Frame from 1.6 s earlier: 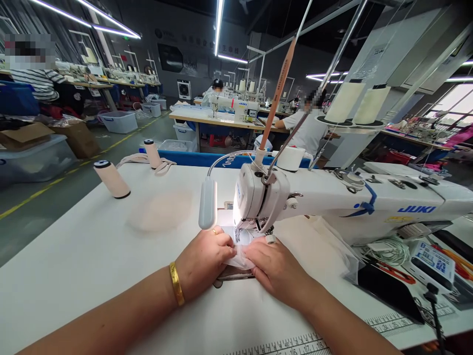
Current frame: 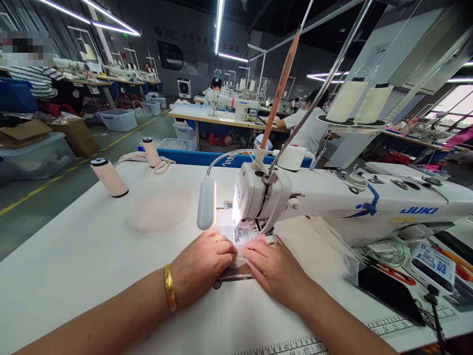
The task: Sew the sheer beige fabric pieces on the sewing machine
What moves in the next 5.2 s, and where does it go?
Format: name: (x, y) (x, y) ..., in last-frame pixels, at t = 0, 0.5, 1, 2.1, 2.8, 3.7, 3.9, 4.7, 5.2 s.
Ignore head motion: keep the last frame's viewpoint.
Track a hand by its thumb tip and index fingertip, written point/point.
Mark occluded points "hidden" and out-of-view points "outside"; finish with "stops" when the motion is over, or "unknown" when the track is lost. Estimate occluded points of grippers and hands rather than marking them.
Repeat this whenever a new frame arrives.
sheer beige fabric piece: (239, 252) (238, 249) (237, 243) (241, 265) (241, 259) (243, 240) (241, 241) (238, 252) (238, 247)
left hand: (228, 255)/(235, 266) (225, 249)/(231, 259) (226, 241)/(228, 253) (234, 264)/(238, 274) (233, 259)/(235, 267) (240, 262)/(233, 254) (239, 245)/(236, 248) (233, 262)/(236, 277) (227, 256)/(235, 268)
right hand: (253, 257)/(245, 262) (251, 253)/(243, 256) (250, 248)/(242, 246) (257, 264)/(251, 272) (261, 261)/(245, 262) (251, 245)/(246, 253) (249, 245)/(245, 255) (252, 262)/(248, 271) (253, 260)/(242, 263)

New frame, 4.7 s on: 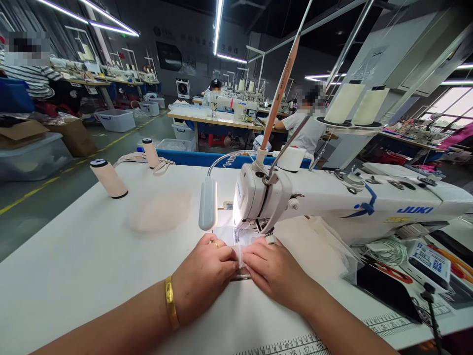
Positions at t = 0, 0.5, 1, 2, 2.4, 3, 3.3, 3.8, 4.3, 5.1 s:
sheer beige fabric piece: (239, 252) (238, 247) (237, 239) (216, 262) (215, 269) (223, 281) (232, 285) (233, 289) stops
left hand: (234, 262)/(236, 277) (228, 257)/(235, 268) (230, 244)/(234, 254) (210, 248)/(210, 251) (202, 248)/(208, 249) (237, 254)/(226, 264) (240, 256)/(222, 269) (237, 261)/(226, 273) (240, 264)/(234, 267) (238, 263)/(233, 267)
right hand: (252, 262)/(249, 271) (253, 260)/(242, 263) (253, 250)/(242, 252) (226, 287)/(210, 275) (232, 277)/(225, 286) (238, 265)/(240, 258) (242, 257)/(238, 257) (244, 258)/(244, 265) stops

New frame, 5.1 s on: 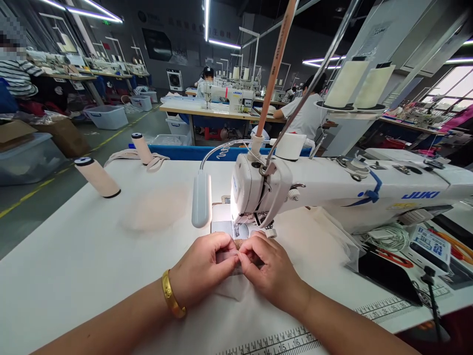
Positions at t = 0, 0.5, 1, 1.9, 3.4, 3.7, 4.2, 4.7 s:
sheer beige fabric piece: (234, 286) (234, 286) (235, 288) (234, 287) (236, 252) (235, 250) (234, 239) (238, 252)
left hand: (237, 258)/(233, 262) (238, 260)/(233, 264) (239, 259)/(237, 259) (233, 253)/(229, 263) (232, 247)/(234, 254) (221, 257)/(224, 267) (225, 240)/(235, 246) (221, 259)/(234, 271)
right hand: (245, 253)/(246, 261) (245, 251)/(247, 261) (243, 252)/(244, 259) (243, 250)/(245, 258) (250, 244)/(240, 244) (248, 253)/(244, 265) (247, 238)/(245, 247) (256, 260)/(246, 267)

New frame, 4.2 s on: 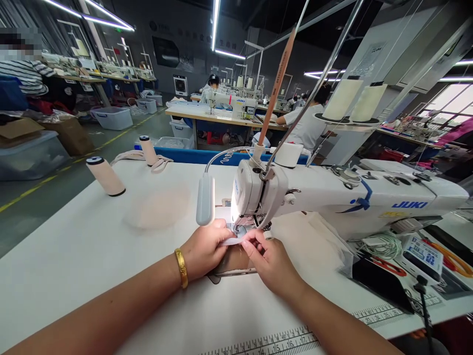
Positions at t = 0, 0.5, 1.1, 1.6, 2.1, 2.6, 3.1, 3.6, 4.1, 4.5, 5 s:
sheer beige fabric piece: (234, 241) (237, 253) (236, 248) (236, 244) (235, 239) (231, 237) (236, 246) stops
left hand: (225, 241)/(234, 247) (220, 259)/(232, 271) (226, 255)/(237, 263) (228, 245)/(235, 252) (229, 244)/(229, 251) (224, 241)/(217, 252) (230, 262)/(234, 262) (231, 254)/(236, 261) (230, 251)/(233, 262) (231, 254)/(238, 262) (228, 254)/(231, 256)
right hand: (246, 239)/(244, 248) (254, 261)/(244, 268) (256, 255)/(241, 259) (255, 249)/(239, 250) (251, 247)/(237, 246) (250, 258)/(233, 254) (250, 258)/(238, 264) (248, 252)/(244, 252) (247, 248)/(243, 243) (247, 254)/(249, 264) (245, 253)/(245, 257)

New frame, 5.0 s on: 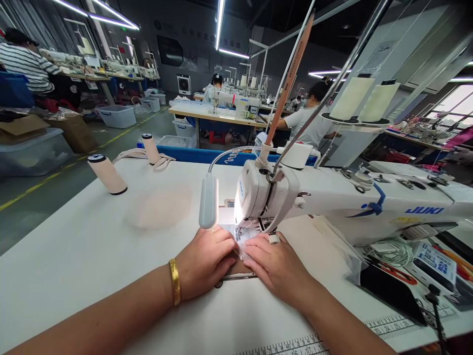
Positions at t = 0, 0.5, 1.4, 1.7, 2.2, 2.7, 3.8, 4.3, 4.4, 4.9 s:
sheer beige fabric piece: (240, 246) (242, 238) (238, 242) (236, 235) (229, 228) (194, 221) (121, 215) (145, 213) (157, 208) (157, 208)
left hand: (230, 256)/(234, 259) (233, 243)/(235, 250) (229, 254)/(236, 264) (228, 247)/(234, 257) (231, 219)/(228, 221) (215, 218)/(209, 212) (126, 190)/(133, 201) (132, 194)/(135, 189) (134, 196)/(145, 187) (162, 216)/(173, 209)
right hand: (248, 256)/(248, 260) (249, 249)/(248, 262) (250, 254)/(243, 261) (255, 249)/(244, 251) (253, 242)/(239, 236) (248, 262)/(231, 258) (158, 192)/(168, 202) (174, 187)/(179, 186) (174, 189)/(183, 184) (260, 283)/(251, 271)

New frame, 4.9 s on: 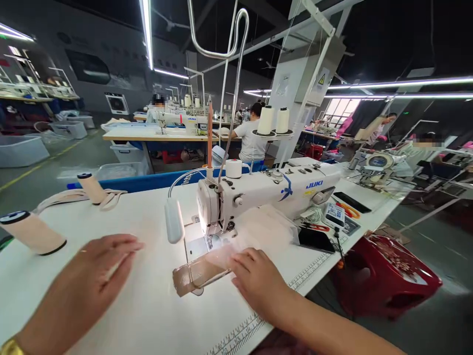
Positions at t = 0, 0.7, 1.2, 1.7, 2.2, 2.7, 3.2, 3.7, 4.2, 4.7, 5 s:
sheer beige fabric piece: (231, 256) (213, 272) (217, 302) (218, 316) (219, 302) (220, 299) stops
left hand: (128, 257)/(139, 247) (191, 299)/(214, 265) (214, 304)/(218, 260) (223, 289)/(212, 293) (223, 272)/(204, 286) (219, 267)/(212, 273) (218, 267)/(210, 272) (219, 261)/(213, 269) (217, 260)/(212, 270) stops
right hand: (236, 278)/(227, 272) (221, 299)/(224, 309) (226, 296)/(230, 308) (232, 318)/(220, 265) (213, 276)/(218, 269) (216, 265)/(222, 269) (218, 263)/(222, 268) (218, 262)/(222, 267) (216, 261)/(217, 264) (218, 261)/(221, 268) (218, 260)/(223, 268)

